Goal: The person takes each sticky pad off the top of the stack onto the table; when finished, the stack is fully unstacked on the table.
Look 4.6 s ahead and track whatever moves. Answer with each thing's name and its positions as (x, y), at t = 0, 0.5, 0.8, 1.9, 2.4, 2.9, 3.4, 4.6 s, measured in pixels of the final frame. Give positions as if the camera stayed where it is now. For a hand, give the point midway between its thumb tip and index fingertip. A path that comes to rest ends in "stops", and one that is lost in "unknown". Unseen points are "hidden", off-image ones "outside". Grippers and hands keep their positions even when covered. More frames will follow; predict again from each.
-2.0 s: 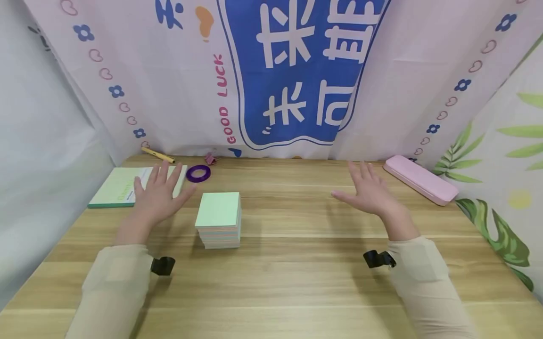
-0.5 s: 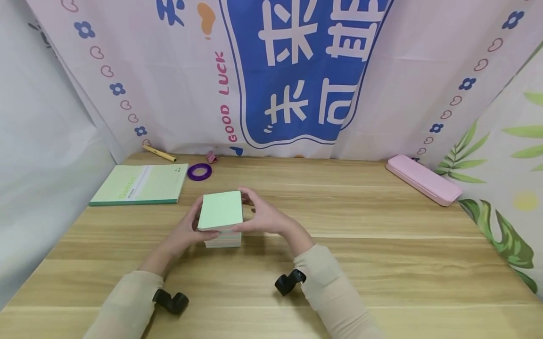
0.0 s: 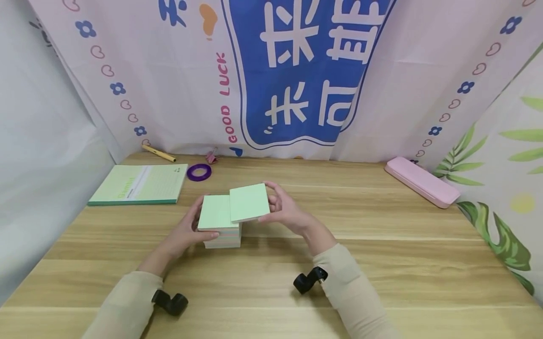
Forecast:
green sticky note pad: (249, 202) (277, 175) (279, 174) (278, 178) stops
green sticky note pad: (217, 212) (217, 212) (217, 212) (217, 212) (217, 212) (220, 212) (226, 211) (309, 170)
right hand: (254, 199) (280, 174) (282, 173) (278, 180) (264, 187) (228, 209) (233, 207) (314, 171)

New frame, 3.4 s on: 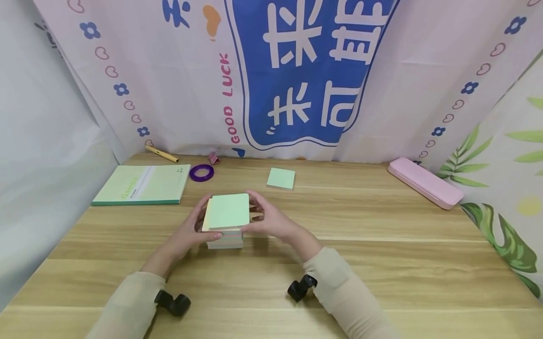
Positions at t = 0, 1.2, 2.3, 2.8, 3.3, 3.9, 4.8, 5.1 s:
green sticky note pad: (229, 211) (312, 171) (319, 176) stops
yellow sticky note pad: (206, 220) (206, 220) (206, 220) (206, 220) (206, 220) (221, 215) (232, 211) (234, 210)
right hand: (236, 207) (317, 172) (321, 176) (319, 168) (274, 180) (233, 211) (240, 208) (241, 208)

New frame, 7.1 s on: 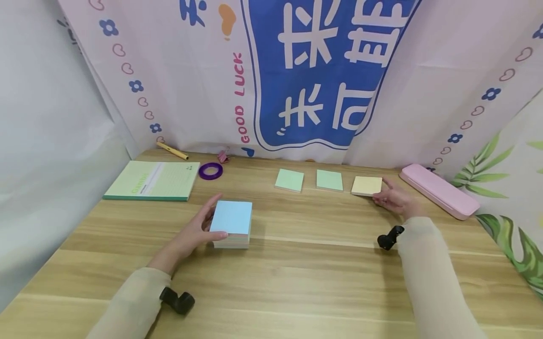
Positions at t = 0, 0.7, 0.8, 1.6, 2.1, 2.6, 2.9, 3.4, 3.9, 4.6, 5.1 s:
blue sticky note pad: (232, 218) (232, 218) (232, 218) (232, 218) (232, 219) (235, 217) (246, 214) (253, 178) (246, 180) stops
right hand: (372, 186) (365, 179) (357, 177) (255, 207) (238, 215) (240, 215) (252, 210) (258, 176) (249, 178) (251, 178) (246, 198)

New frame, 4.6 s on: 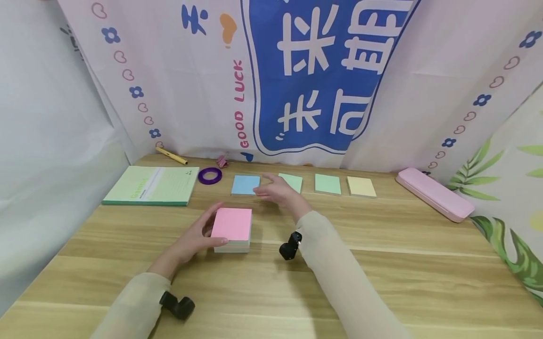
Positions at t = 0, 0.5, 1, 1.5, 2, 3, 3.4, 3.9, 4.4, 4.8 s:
pink sticky note pad: (232, 224) (232, 224) (234, 224) (238, 223) (265, 216) (288, 213) stops
blue sticky note pad: hidden hidden hidden hidden (232, 226) (232, 226) (232, 226) (232, 226) (233, 226) (244, 225)
right hand: (251, 182) (247, 201) (238, 221) (241, 222) (267, 214) (289, 211) (293, 209) (246, 222) (238, 224) (248, 223)

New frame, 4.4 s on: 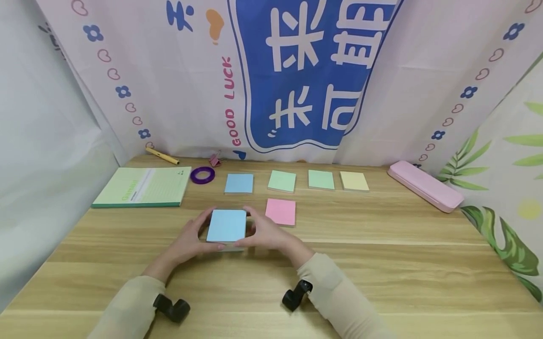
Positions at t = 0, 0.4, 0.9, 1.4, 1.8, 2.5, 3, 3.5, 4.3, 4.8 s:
blue sticky note pad: (227, 225) (238, 224) (267, 210) (316, 201) (322, 210) stops
blue sticky note pad: hidden (224, 228) (224, 228) (224, 228) (224, 228) (224, 228) (224, 228) (226, 227) (243, 224) (297, 204)
right hand: (231, 224) (242, 222) (272, 209) (320, 201) (326, 208) (306, 194) (249, 212) (233, 224) (249, 220) (303, 203)

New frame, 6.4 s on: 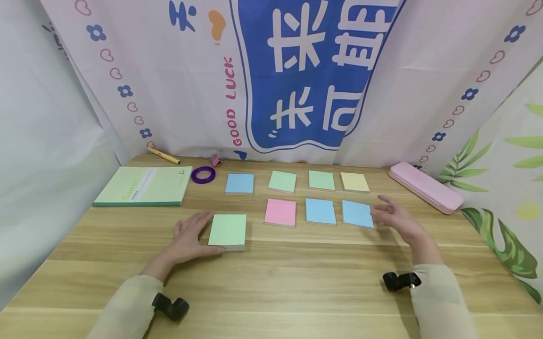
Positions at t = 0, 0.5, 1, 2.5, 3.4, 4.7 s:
green sticky note pad: (227, 230) (227, 230) (227, 230) (268, 226) (400, 203) (400, 216)
right hand: (365, 203) (291, 200) (244, 217) (271, 222) (402, 202) (409, 195)

